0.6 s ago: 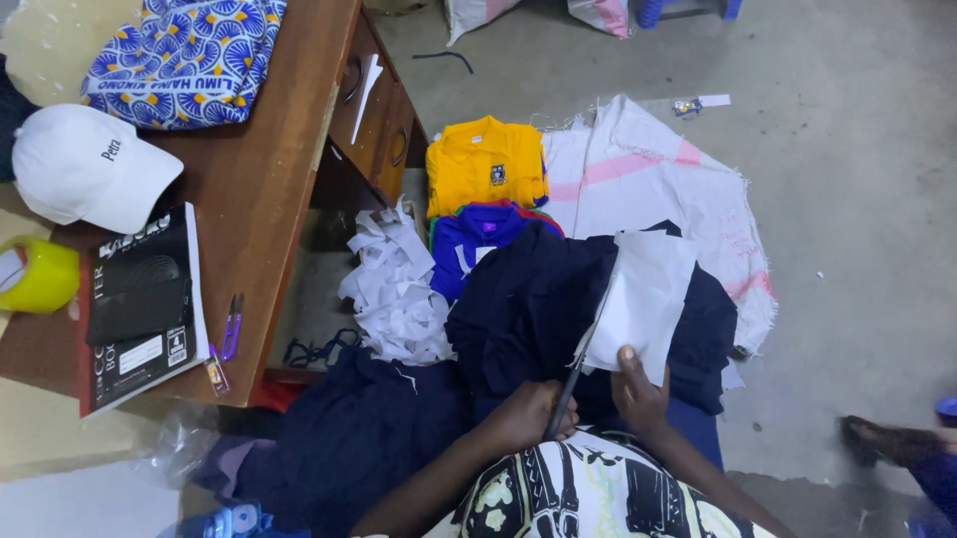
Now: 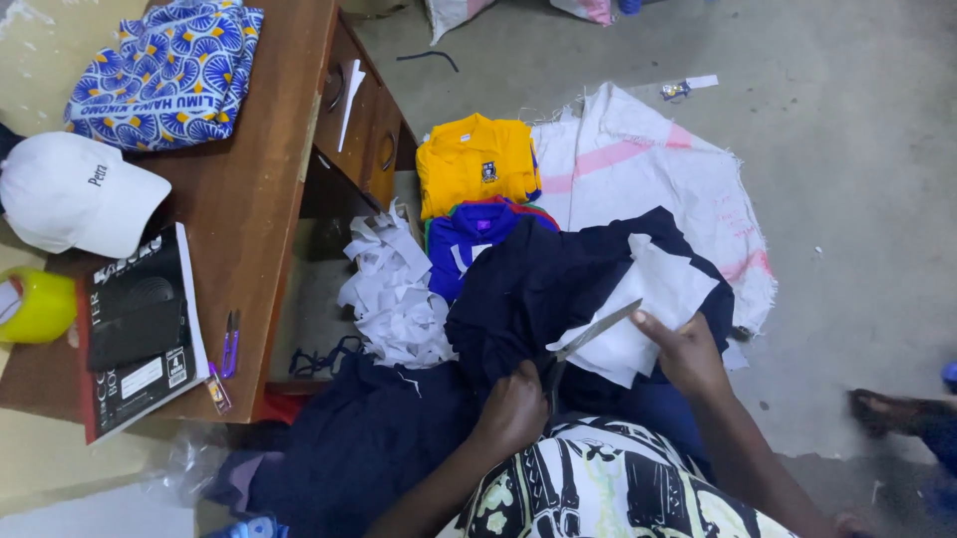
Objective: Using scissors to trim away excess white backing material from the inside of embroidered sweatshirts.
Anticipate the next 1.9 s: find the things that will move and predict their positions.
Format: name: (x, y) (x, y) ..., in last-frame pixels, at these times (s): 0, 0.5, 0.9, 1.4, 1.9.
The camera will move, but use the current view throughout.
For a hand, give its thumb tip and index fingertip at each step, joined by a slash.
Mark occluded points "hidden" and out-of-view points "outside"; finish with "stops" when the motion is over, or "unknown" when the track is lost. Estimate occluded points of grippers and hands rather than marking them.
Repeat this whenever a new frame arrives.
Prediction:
large black scissors: (565, 356) (576, 374) (570, 364) (571, 359) (561, 356)
left hand: (534, 401)/(530, 389) (552, 424)/(544, 415) (553, 415)/(545, 398) (562, 406)/(554, 385) (547, 401)/(540, 392)
right hand: (644, 325)/(643, 309) (643, 342)/(640, 316) (627, 355)/(623, 330) (615, 364)/(610, 345) (600, 370)/(594, 343)

